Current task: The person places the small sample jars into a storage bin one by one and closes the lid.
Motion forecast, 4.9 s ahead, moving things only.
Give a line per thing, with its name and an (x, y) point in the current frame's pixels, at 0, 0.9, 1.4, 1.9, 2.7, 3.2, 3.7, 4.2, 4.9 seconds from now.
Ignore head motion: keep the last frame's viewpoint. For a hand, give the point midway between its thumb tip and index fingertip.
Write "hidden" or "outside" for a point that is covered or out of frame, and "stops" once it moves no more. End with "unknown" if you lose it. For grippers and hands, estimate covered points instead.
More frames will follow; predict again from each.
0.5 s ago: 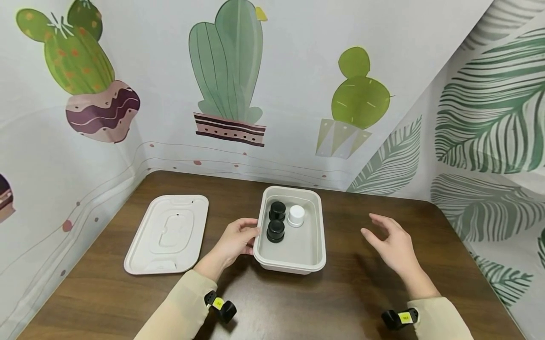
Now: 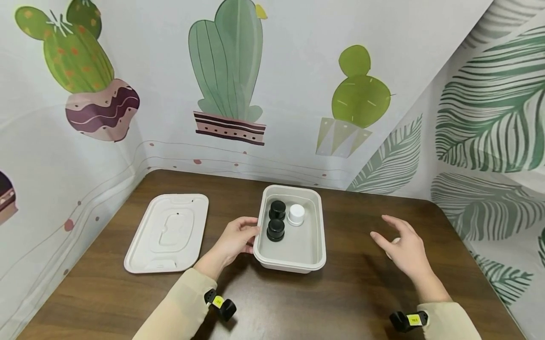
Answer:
small white jar: (395, 245) (395, 245) (395, 245) (399, 250) (398, 249) (397, 246) (392, 241) (384, 236) (373, 233)
right hand: (380, 225) (397, 233) (400, 236) (401, 239) (398, 244) (397, 240) (392, 236) (384, 231) (373, 227)

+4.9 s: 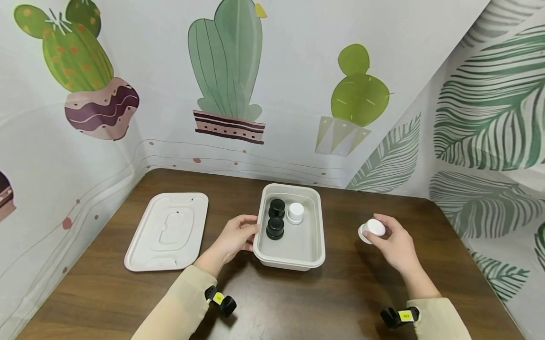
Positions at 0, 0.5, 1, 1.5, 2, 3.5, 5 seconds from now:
small white jar: (372, 230) (367, 228) (361, 226) (355, 224) (349, 222) (331, 218) (301, 215)
right hand: (372, 225) (367, 223) (362, 222) (355, 219) (349, 218) (332, 214) (301, 213)

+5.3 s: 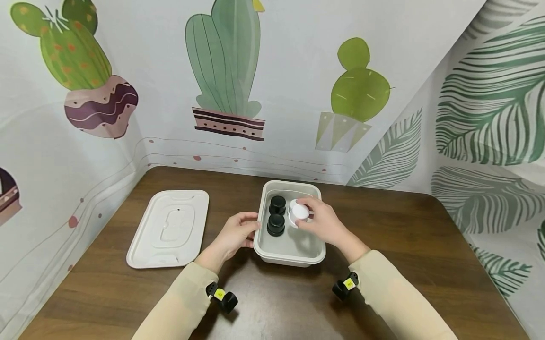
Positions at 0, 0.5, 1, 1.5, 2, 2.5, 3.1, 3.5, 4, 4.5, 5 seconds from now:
left hand: (262, 221) (262, 221) (261, 221) (261, 221) (263, 221) (266, 220) (268, 215) (257, 207) (232, 207) (214, 208) (199, 207)
right hand: (298, 213) (296, 216) (294, 220) (293, 224) (295, 224) (301, 224) (293, 217) (285, 213) (274, 213) (256, 214) (245, 218)

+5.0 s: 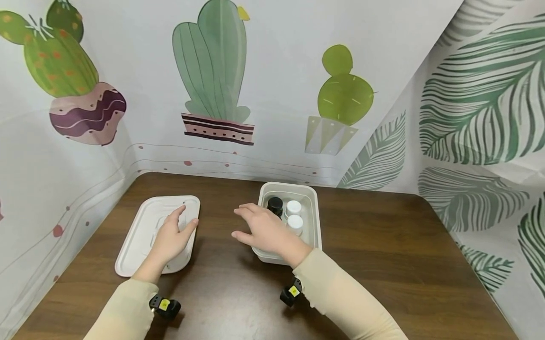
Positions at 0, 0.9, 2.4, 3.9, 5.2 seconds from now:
white plastic bin lid: (160, 234) (160, 234) (162, 234) (168, 231) (165, 212)
left hand: (189, 211) (162, 216) (131, 231) (131, 238) (126, 216)
right hand: (234, 222) (208, 240) (187, 258) (199, 240) (203, 228)

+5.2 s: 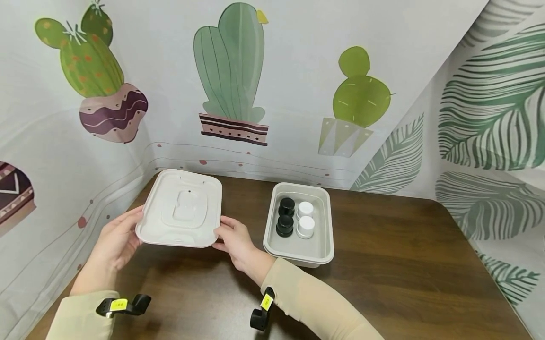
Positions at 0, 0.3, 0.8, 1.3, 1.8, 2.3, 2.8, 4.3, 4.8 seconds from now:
white plastic bin lid: (181, 209) (181, 207) (188, 208) (203, 207) (198, 215) (198, 207) (198, 206) (218, 214) (229, 213)
left hand: (146, 211) (147, 208) (157, 206) (183, 207) (196, 209) (177, 213) (169, 218) (180, 213) (190, 211)
right hand: (216, 225) (216, 220) (195, 222) (192, 215) (189, 215) (205, 204) (219, 197) (256, 199) (267, 199)

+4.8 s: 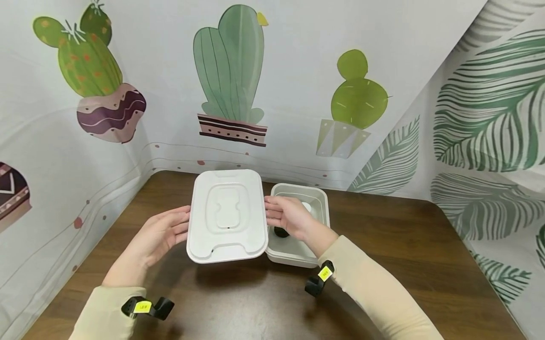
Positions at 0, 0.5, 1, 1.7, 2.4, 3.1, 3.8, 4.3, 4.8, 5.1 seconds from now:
white plastic bin lid: (227, 213) (240, 211) (251, 210) (267, 211) (279, 212) (290, 214) (299, 216) stops
left hand: (189, 211) (198, 203) (209, 197) (227, 193) (239, 192) (251, 195) (263, 196) (267, 196) (270, 199) (270, 201)
right hand: (266, 199) (278, 198) (291, 198) (308, 199) (321, 200) (333, 201) (339, 203) (340, 205) stops

